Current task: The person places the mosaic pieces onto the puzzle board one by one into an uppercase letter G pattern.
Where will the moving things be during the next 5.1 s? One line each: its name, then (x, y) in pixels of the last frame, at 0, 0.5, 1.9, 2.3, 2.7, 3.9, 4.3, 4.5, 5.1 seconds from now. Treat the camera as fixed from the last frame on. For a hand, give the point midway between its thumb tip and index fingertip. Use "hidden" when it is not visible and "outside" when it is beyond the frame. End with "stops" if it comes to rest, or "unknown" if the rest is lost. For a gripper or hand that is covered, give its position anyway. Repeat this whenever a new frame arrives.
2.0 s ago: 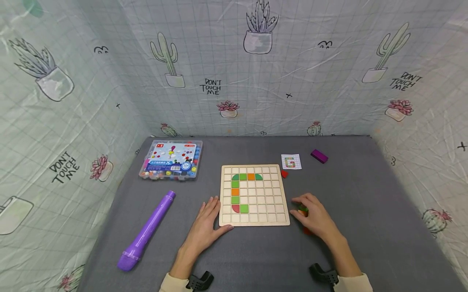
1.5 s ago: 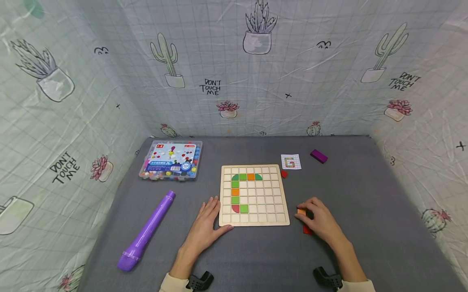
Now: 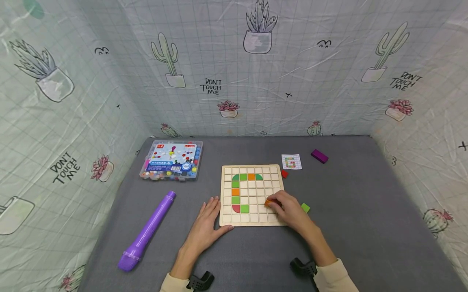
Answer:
orange square tile: (269, 204) (254, 207) stops
right hand: (266, 204) (252, 208) (254, 204) (261, 196) (272, 186) (283, 176) (284, 177) (283, 177) (278, 181)

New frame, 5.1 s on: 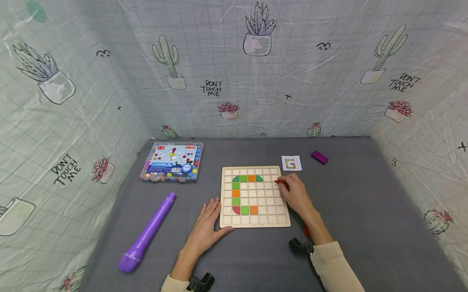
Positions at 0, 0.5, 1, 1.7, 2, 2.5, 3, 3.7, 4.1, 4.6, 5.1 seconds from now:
red quarter-circle tile: (279, 182) (274, 189) (266, 202) (262, 210) stops
right hand: (278, 182) (272, 189) (264, 203) (260, 210) (260, 210) (261, 207) (273, 203) (293, 206) (301, 209) stops

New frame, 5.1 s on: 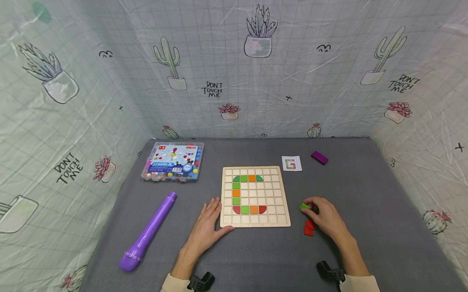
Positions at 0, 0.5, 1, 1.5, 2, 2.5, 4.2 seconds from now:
green square tile: (304, 207) (296, 199) (280, 196) (267, 196) (262, 200) stops
right hand: (303, 209) (295, 201) (279, 197) (266, 197) (260, 200) (261, 201) (292, 202)

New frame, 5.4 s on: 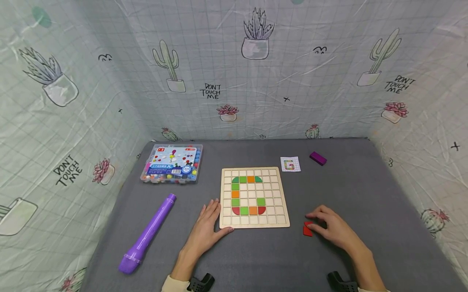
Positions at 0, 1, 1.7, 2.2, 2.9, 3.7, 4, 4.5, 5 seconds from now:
red quarter-circle tile: (309, 225) (310, 218) (300, 206) (282, 196) (262, 192) (252, 195) stops
right hand: (306, 223) (307, 220) (295, 208) (278, 199) (259, 193) (250, 194) (250, 194) (252, 193) (264, 196)

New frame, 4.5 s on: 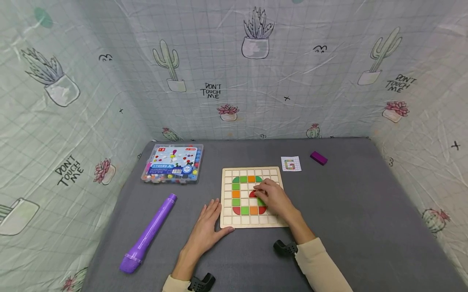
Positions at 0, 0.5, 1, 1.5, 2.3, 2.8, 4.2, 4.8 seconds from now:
red quarter-circle tile: (308, 232) (308, 232) (308, 232) (308, 232) (307, 230) (309, 223) (283, 196) (268, 191)
right hand: (253, 192) (264, 195) (278, 202) (288, 210) (301, 228) (303, 226) (280, 198) (265, 192)

